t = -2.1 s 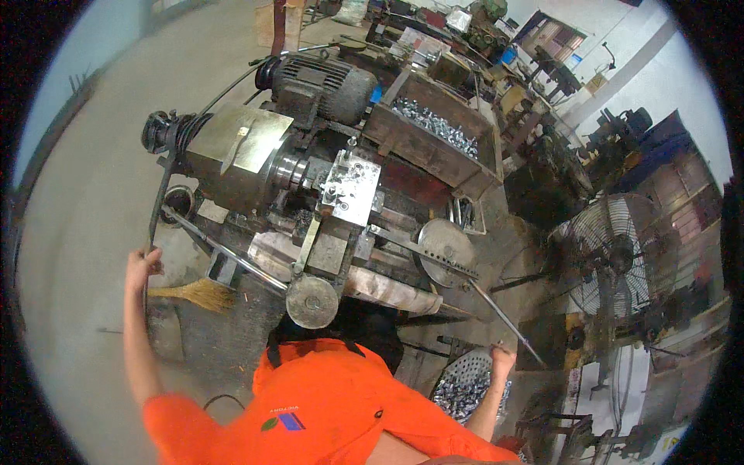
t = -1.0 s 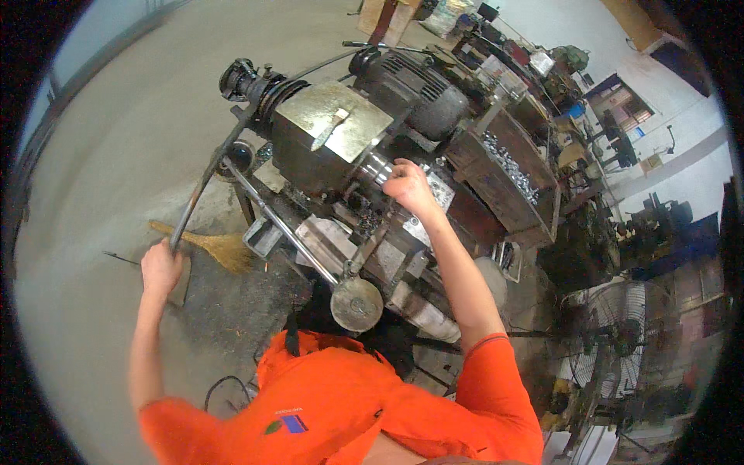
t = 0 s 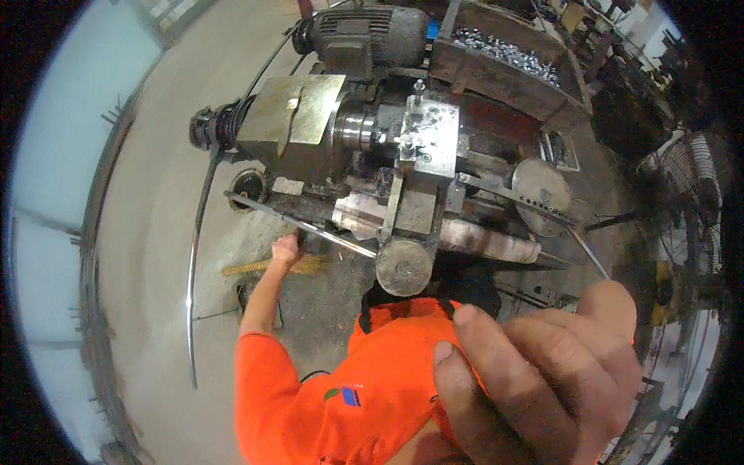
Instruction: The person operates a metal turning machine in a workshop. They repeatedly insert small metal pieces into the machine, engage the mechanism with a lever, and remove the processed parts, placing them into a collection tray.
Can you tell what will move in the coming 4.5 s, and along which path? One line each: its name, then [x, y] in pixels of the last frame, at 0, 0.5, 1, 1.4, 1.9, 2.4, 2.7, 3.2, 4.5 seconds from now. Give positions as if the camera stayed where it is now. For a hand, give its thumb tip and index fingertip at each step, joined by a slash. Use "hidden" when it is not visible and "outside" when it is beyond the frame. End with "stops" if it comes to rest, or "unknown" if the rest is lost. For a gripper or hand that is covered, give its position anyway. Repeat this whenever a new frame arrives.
long curved clamping lever: [200, 209] [200, 209] [200, 209] [200, 209] [200, 209] [200, 209] [200, 209] [200, 209] [223, 189]
carriage feed lever with disc: [587, 250] [587, 250] [579, 285] [562, 298] [569, 286] [605, 271] stops
left hand: [300, 243]/[296, 237] [273, 234]/[267, 228] [273, 196]/[276, 206] [267, 198]/[271, 206] [264, 199]/[270, 215] [266, 218]/[268, 220] [306, 237]/[295, 239] [306, 244]/[296, 237] [233, 245]/[229, 247]
right hand: [460, 370]/[464, 348] [572, 249]/[579, 222] [570, 317]/[577, 312] [534, 332]/[540, 330] [563, 317]/[576, 305] [555, 278]/[578, 260] [515, 295]/[522, 280] [530, 258]/[532, 243] [473, 91]/[467, 58]

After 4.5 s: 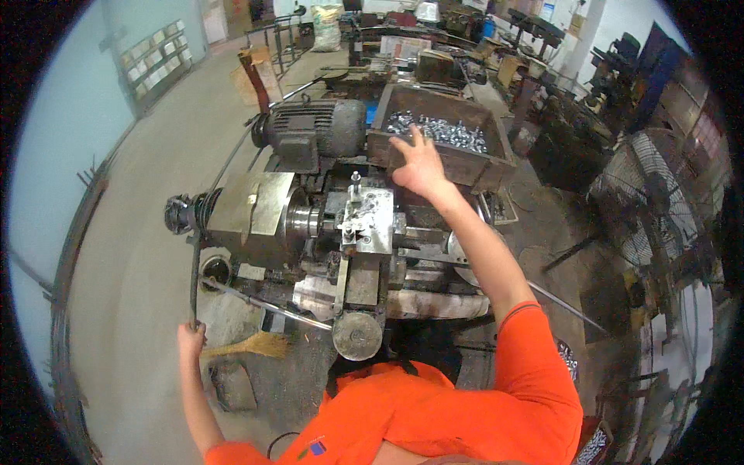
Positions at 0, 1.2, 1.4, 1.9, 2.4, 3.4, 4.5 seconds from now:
long curved clamping lever: [194, 273] [190, 285] [197, 280] [197, 281] [193, 282] [192, 294] [159, 301]
small metal piece: hidden hidden hidden hidden hidden [366, 233] [331, 217]
left hand: [204, 326]/[200, 327] [195, 316]/[198, 320] [206, 320]/[207, 320] [210, 319]/[212, 320] [211, 318]/[212, 319] [214, 345]/[199, 338] [153, 344]/[150, 343]
right hand: [400, 175]/[393, 147] [539, 360]/[545, 360] [540, 360]/[545, 359] [544, 342]/[545, 343] [542, 341]/[543, 342] [388, 253]/[374, 241] [328, 224]/[335, 220]

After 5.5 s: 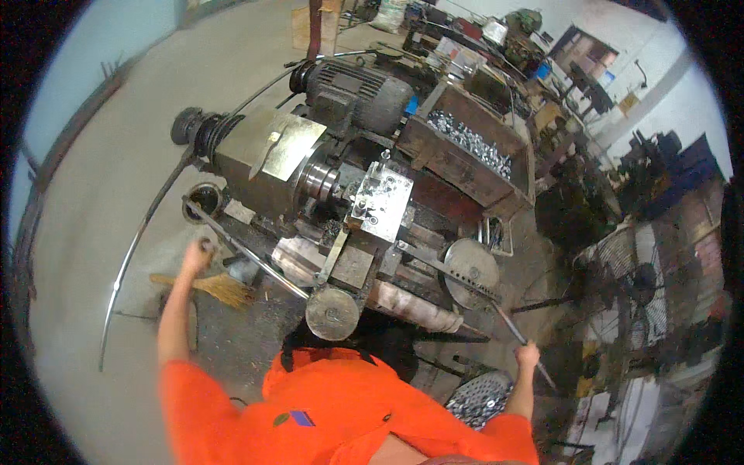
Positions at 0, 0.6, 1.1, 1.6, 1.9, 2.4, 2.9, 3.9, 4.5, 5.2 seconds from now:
long curved clamping lever: [145, 221] [145, 221] [145, 221] [145, 221] [145, 221] [145, 221] [165, 198] [178, 200] [184, 197] [174, 198]
carriage feed lever with disc: [518, 337] [464, 351] [463, 351] [526, 337] stops
small metal piece: [345, 192] [345, 192] [345, 192] [345, 192] [345, 192] [345, 192] [345, 192] [327, 186] hidden hidden
left hand: [214, 246]/[209, 241] [211, 216]/[208, 214] [213, 217]/[211, 228] [208, 215]/[215, 226] [233, 263]/[222, 259] [238, 275]/[230, 266] [169, 238]/[165, 230] [163, 273]/[151, 274] [177, 255]/[176, 253] [167, 233]/[170, 236]
right hand: [516, 348]/[526, 341] [454, 385]/[460, 383] [449, 385]/[460, 377] [508, 333]/[529, 321] [459, 353]/[475, 339] [459, 338]/[463, 327] [361, 209]/[360, 194] [330, 204]/[332, 198] [446, 163]/[452, 137] [514, 401]/[514, 403]

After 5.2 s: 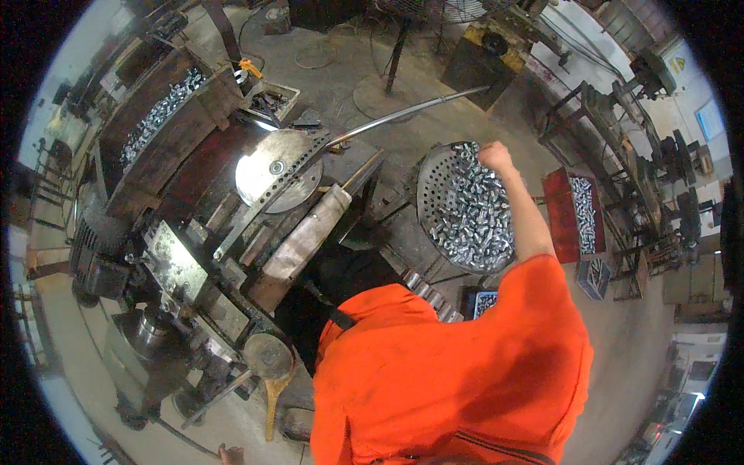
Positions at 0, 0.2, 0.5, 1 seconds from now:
long curved clamping lever: [184, 438] [199, 452] [190, 436] [195, 433]
small metal piece: [480, 155] [449, 150] [453, 153] [406, 132]
right hand: [478, 152]/[480, 151] [456, 157]/[460, 150] [454, 161]/[461, 149] [414, 148]/[407, 142]

